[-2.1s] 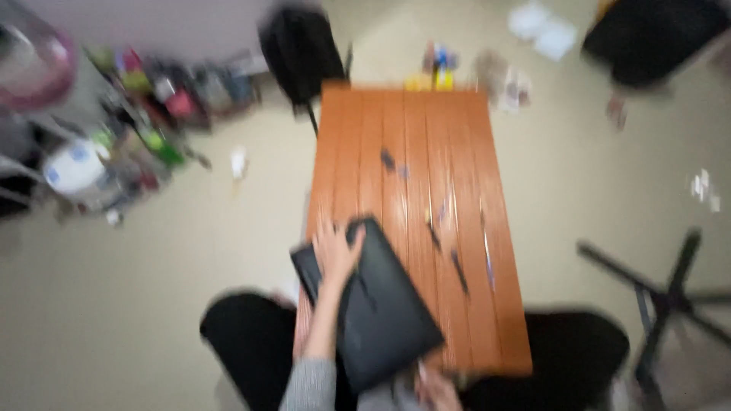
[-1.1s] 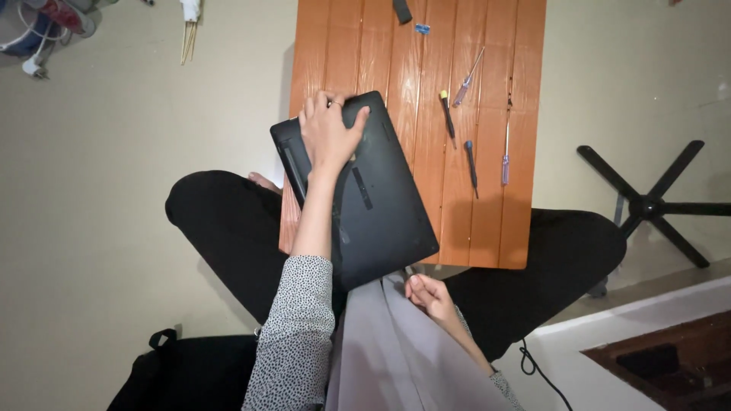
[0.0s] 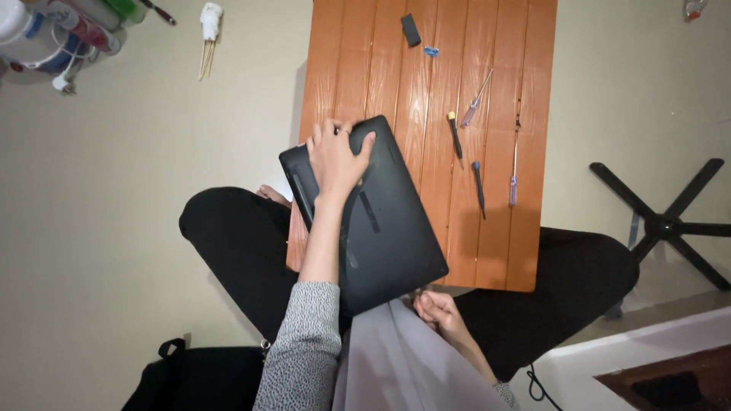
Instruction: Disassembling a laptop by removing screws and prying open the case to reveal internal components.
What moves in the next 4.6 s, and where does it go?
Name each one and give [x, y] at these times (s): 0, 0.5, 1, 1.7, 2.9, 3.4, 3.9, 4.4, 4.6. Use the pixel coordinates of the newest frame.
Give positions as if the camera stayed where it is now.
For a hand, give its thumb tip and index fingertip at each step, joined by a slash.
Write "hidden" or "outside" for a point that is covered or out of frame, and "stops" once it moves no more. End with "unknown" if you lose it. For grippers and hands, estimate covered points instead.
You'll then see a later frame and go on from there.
black ASUS laptop: [365, 217] [366, 216] [369, 216] [371, 220] [373, 238] [373, 238] [373, 238] [368, 239] [373, 228]
left hand: [370, 133]/[356, 120] [371, 135]/[359, 121] [371, 136]/[356, 121] [372, 136]/[357, 122] [382, 116]/[358, 73] outside [364, 78]/[386, 74] [317, 194]/[303, 181] [324, 242]/[304, 232]

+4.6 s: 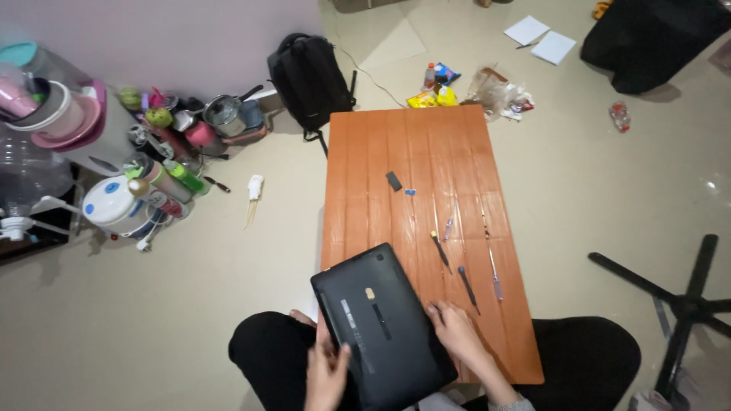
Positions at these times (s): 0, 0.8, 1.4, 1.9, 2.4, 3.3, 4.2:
black ASUS laptop: [384, 328] [379, 329] [364, 315] [338, 299] [381, 331] [381, 323] [391, 317]
metal pry tool: hidden hidden hidden hidden hidden [381, 372] [383, 356]
left hand: [344, 347]/[327, 341] [361, 372]/[354, 354] [338, 340]/[352, 336] [268, 297]/[302, 286] [306, 354]/[309, 341] [327, 340]/[304, 323] [329, 335]/[316, 320]
right hand: [431, 310]/[432, 310] [394, 328]/[394, 299] [366, 317]/[386, 305] [382, 312]/[367, 300] [383, 356]/[371, 344] [386, 361]/[390, 358] [394, 355]/[387, 340]

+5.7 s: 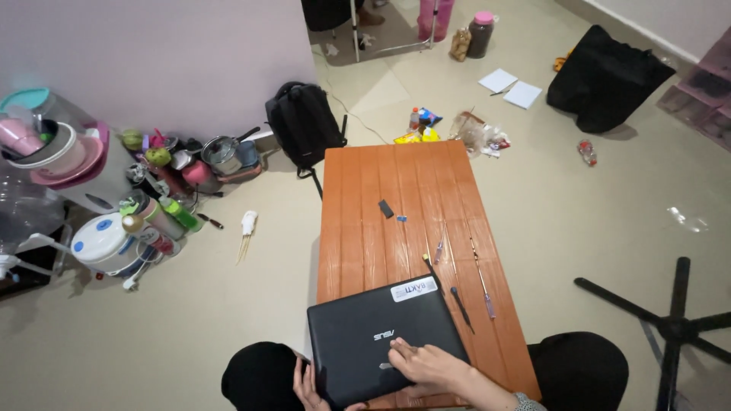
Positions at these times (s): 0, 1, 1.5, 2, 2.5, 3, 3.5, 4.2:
black ASUS laptop: [387, 340] [388, 340] [387, 334] [391, 344] [382, 329] [373, 294] stops
metal pry tool: [386, 365] hidden hidden hidden hidden [366, 193] hidden hidden
right hand: [412, 389]/[398, 353] [410, 382]/[398, 362] [404, 388]/[406, 379] [405, 394]/[409, 382] [398, 301]/[399, 297] [362, 211]/[380, 190] [463, 185]/[447, 180] [465, 323]/[454, 311]

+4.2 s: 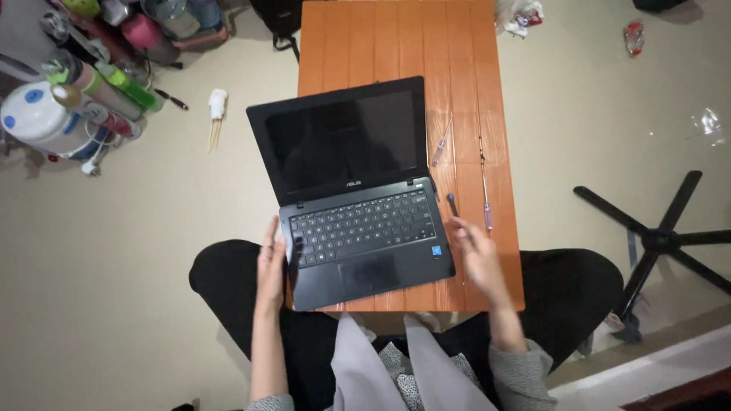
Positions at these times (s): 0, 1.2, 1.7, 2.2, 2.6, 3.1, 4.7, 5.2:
metal pry tool: hidden [485, 242] [463, 300] [447, 299] [447, 297] [448, 302] hidden hidden
left hand: [283, 239]/[272, 219] [303, 252]/[274, 227] [443, 293]/[457, 258] [446, 285]/[456, 262] [441, 289]/[456, 272] [442, 293]/[454, 272] [429, 289]/[446, 268] [432, 284]/[445, 279]
right hand: [458, 230]/[448, 218] [472, 240]/[469, 228] [467, 307]/[457, 305] [451, 309]/[441, 311] [454, 306]/[443, 309] [450, 314]/[442, 315] unknown

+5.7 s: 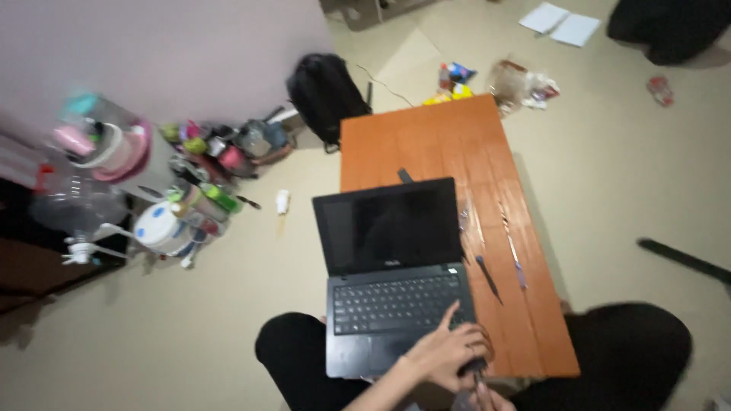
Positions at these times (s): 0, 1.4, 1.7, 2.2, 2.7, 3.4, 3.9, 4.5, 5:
metal pry tool: [477, 379] [486, 378] [487, 378] [489, 381] [488, 388] [495, 396] [493, 386] [492, 375] [479, 381]
left hand: [474, 377]/[485, 359] [469, 377]/[485, 360] [470, 378]/[486, 359] [471, 378]/[487, 362] [472, 385]/[487, 369] [471, 384]/[484, 367] [471, 387]/[508, 348] [463, 380]/[500, 355] [342, 337]/[324, 323]
right hand: [483, 388]/[473, 398] [490, 379]/[487, 395] [487, 384]/[481, 401] [488, 383]/[481, 396] [486, 390]/[480, 409] [493, 391]/[487, 409] unknown

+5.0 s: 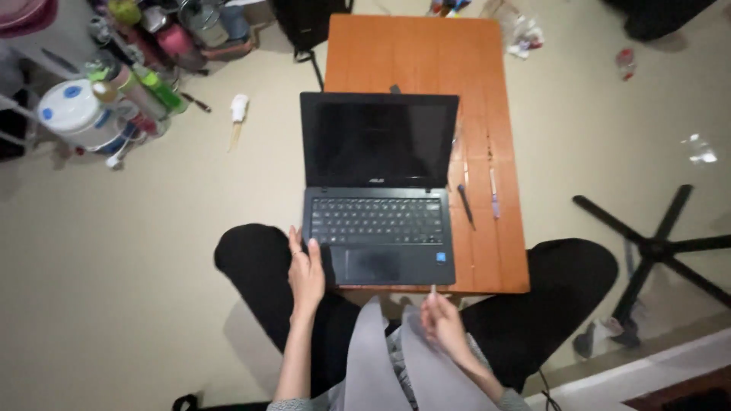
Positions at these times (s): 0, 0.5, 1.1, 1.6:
metal pry tool: [433, 293] [435, 291] [444, 284] [416, 294]
left hand: [312, 244]/[291, 230] [326, 254]/[299, 240] [382, 304]/[319, 257] [380, 295]/[325, 256]
right hand: [433, 298]/[423, 309] [434, 293]/[428, 307] [443, 285]/[435, 298] [418, 300]/[413, 315]

